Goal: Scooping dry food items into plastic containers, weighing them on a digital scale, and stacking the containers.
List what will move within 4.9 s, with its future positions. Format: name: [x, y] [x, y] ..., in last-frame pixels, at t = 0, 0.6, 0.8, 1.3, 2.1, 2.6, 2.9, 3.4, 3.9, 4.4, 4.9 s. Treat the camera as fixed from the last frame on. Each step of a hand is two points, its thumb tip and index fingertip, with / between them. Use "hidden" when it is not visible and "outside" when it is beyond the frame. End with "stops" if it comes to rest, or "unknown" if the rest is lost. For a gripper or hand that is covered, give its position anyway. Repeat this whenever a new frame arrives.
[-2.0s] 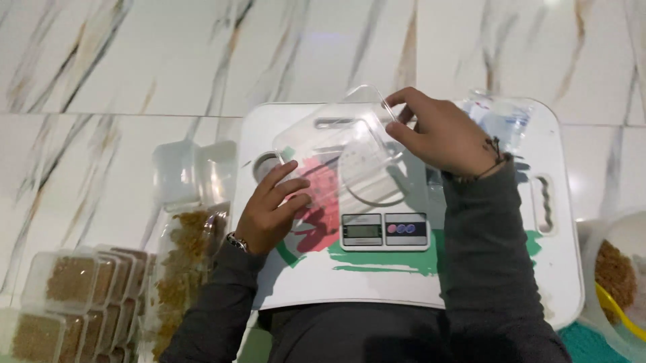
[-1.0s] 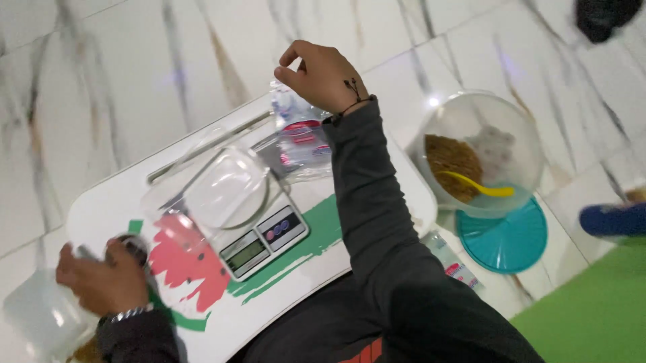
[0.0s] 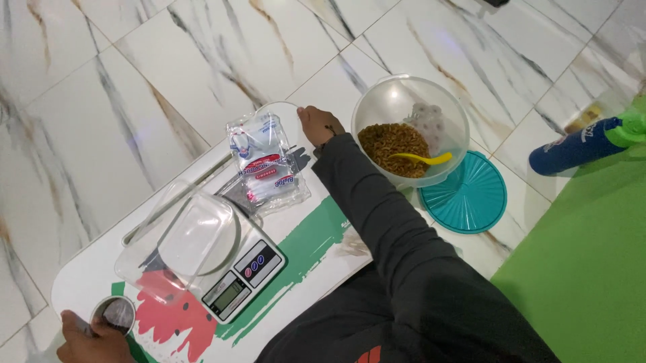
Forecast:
yellow plastic scoop: [419, 158] [403, 160] [412, 143] [392, 157] [399, 144] [315, 151] [199, 204] [180, 216] [269, 108] [404, 117] [400, 169]
left hand: [92, 325]/[66, 319] [93, 324]/[65, 320] [95, 325]/[68, 320] [96, 325]/[66, 321] [93, 327]/[64, 322] [96, 313]/[58, 313] [91, 319]/[53, 321] [91, 319]/[55, 322] [91, 322]/[48, 324] [89, 327]/[44, 330] [89, 332]/[48, 337]
right hand: [304, 109]/[307, 120] [413, 172]/[416, 163] [418, 144]/[422, 143] [399, 154]/[399, 156] [411, 140]/[415, 139] [341, 142]/[340, 138] [230, 187]/[238, 177] [215, 195]/[212, 183] [308, 104]/[303, 93] [420, 121]/[421, 120] [409, 162]/[409, 159]

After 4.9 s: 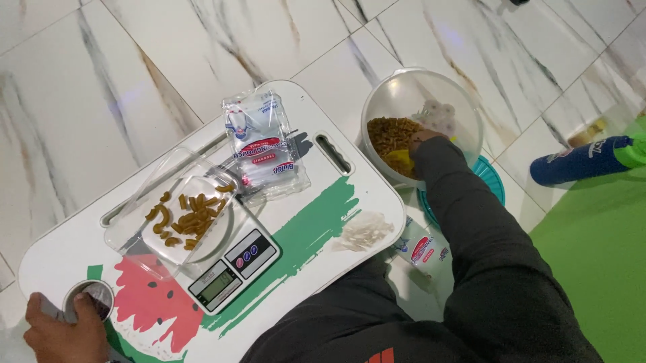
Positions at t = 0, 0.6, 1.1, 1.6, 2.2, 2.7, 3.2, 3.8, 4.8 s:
yellow plastic scoop: [408, 160] [400, 143] [406, 132] [266, 159] [200, 167] [352, 61] [404, 122] [391, 151] [376, 125]
left hand: [75, 300]/[31, 303] [80, 298]/[34, 302] [85, 293]/[35, 292] [87, 297]/[39, 297] [88, 296]/[45, 296] [90, 296]/[40, 293] [89, 299]/[39, 297] [93, 292]/[48, 296] [97, 300]/[52, 296]
right hand: [417, 155]/[417, 151] [411, 143]/[416, 144] [421, 132]/[425, 129] [281, 153]/[276, 139] [216, 160]/[196, 150] [372, 68]/[367, 54] [417, 124]/[421, 120] [401, 149]/[402, 150] [393, 122]/[397, 117]

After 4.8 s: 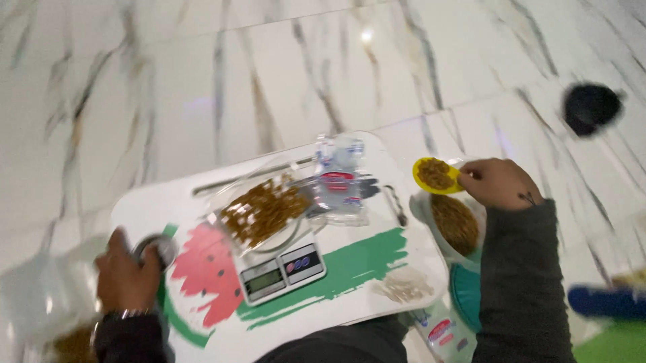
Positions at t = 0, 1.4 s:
yellow plastic scoop: [445, 177] [282, 171]
right hand: [464, 180]/[465, 177] [299, 166]/[293, 152]

